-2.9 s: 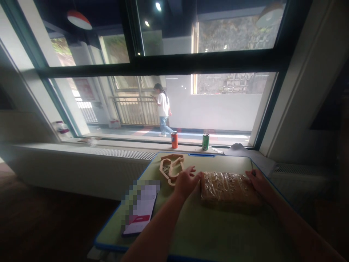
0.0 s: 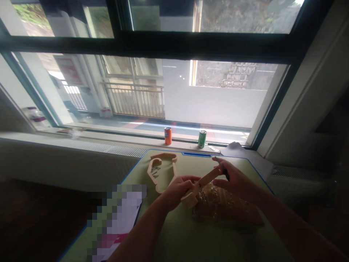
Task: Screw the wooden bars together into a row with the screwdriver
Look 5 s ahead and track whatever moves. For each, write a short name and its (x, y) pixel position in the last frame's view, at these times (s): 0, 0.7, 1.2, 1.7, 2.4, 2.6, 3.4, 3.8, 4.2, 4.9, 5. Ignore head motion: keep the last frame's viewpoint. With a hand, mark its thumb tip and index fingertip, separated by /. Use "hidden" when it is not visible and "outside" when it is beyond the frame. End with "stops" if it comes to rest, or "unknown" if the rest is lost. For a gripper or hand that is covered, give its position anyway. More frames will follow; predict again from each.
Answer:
black-handled screwdriver: (225, 172) (216, 179) (214, 180) (210, 179) (221, 169) (221, 169) (220, 168) (221, 166) stops
curved wooden bar with holes: (203, 183) (198, 186) (200, 197) (204, 198) stops
left hand: (194, 187)/(202, 180) (190, 169)/(191, 166) (205, 178)/(207, 177) (203, 175)/(207, 177) unknown
right hand: (216, 182)/(215, 166) (207, 186)/(214, 187) (208, 192)/(213, 188) (204, 189)/(208, 185) (217, 181)/(223, 179) (217, 179)/(224, 178) (215, 176)/(222, 177) (217, 173)/(223, 175) (217, 173)/(223, 175) (218, 171)/(222, 173) (218, 171)/(220, 173)

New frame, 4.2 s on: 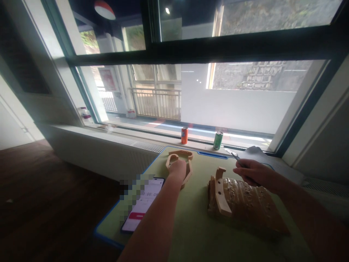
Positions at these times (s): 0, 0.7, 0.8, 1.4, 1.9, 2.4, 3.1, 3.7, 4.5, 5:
black-handled screwdriver: (241, 162) (240, 163) (241, 163) (229, 170) (235, 168) (235, 167) (226, 173) (224, 175) (226, 174) (229, 175)
left hand: (182, 167)/(183, 168) (203, 161)/(204, 159) (211, 163)/(210, 159) (226, 176)/(226, 171) (227, 179)/(228, 172) (212, 167)/(214, 161) (219, 176)/(220, 170) (220, 174)/(219, 170) (221, 173)/(218, 173) (220, 174)/(218, 174)
right hand: (235, 170)/(241, 174) (236, 168)/(240, 171) (236, 168)/(238, 171) (226, 176)/(224, 175) (228, 177)/(229, 179) (228, 176)/(229, 177) (223, 179)/(223, 182) (222, 180)/(220, 181) stops

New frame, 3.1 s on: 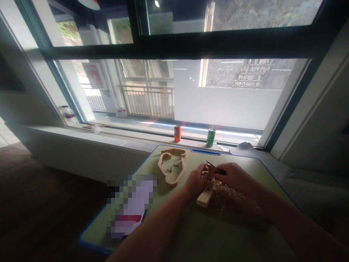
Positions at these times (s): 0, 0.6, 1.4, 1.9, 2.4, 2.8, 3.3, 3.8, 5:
black-handled screwdriver: (218, 170) (216, 171) (218, 170) (221, 171) (220, 171) (219, 170) (220, 172) (223, 174) (224, 172)
curved wooden bar with holes: (207, 191) (215, 191) (214, 192) (214, 192) (213, 192) (213, 192) (212, 192) (216, 193) (225, 193)

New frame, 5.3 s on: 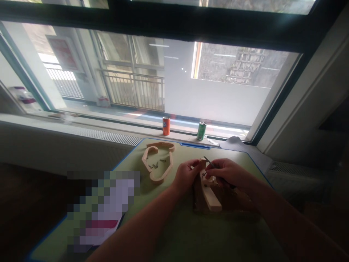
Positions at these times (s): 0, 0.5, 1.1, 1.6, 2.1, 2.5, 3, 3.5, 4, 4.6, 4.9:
black-handled screwdriver: (213, 166) (211, 166) (213, 167) (212, 166) (237, 153) (226, 138) (215, 159) (214, 155) (212, 156) stops
left hand: (203, 165)/(205, 165) (203, 166)/(202, 165) (204, 167)/(205, 164) (203, 167)/(203, 164) (202, 167)/(204, 165) (189, 161)/(189, 152) (198, 165)/(200, 157) (196, 162)/(200, 158) (205, 165)/(204, 156) (211, 166)/(207, 158) (213, 165)/(208, 158)
right hand: (209, 173)/(207, 172) (205, 173)/(206, 175) (205, 174)/(206, 176) (206, 174)/(206, 175) (247, 168)/(227, 138) (231, 151)/(221, 138) (215, 164)/(211, 159) (215, 157)/(209, 142) (213, 156)/(208, 142) (214, 156)/(206, 142) (219, 151)/(208, 142)

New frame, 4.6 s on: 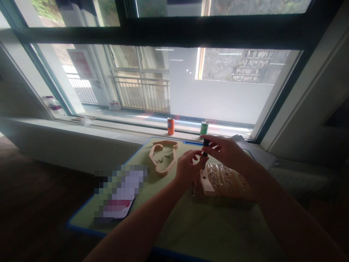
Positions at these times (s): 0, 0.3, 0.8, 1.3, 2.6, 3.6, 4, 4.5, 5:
right hand: (207, 149)/(201, 138) (211, 145)/(203, 137) (207, 148)/(207, 143) (208, 143)/(204, 138) (206, 147)/(208, 144) (206, 148)/(206, 142) (206, 148)/(208, 143) (208, 145)/(205, 142) (209, 146)/(210, 147)

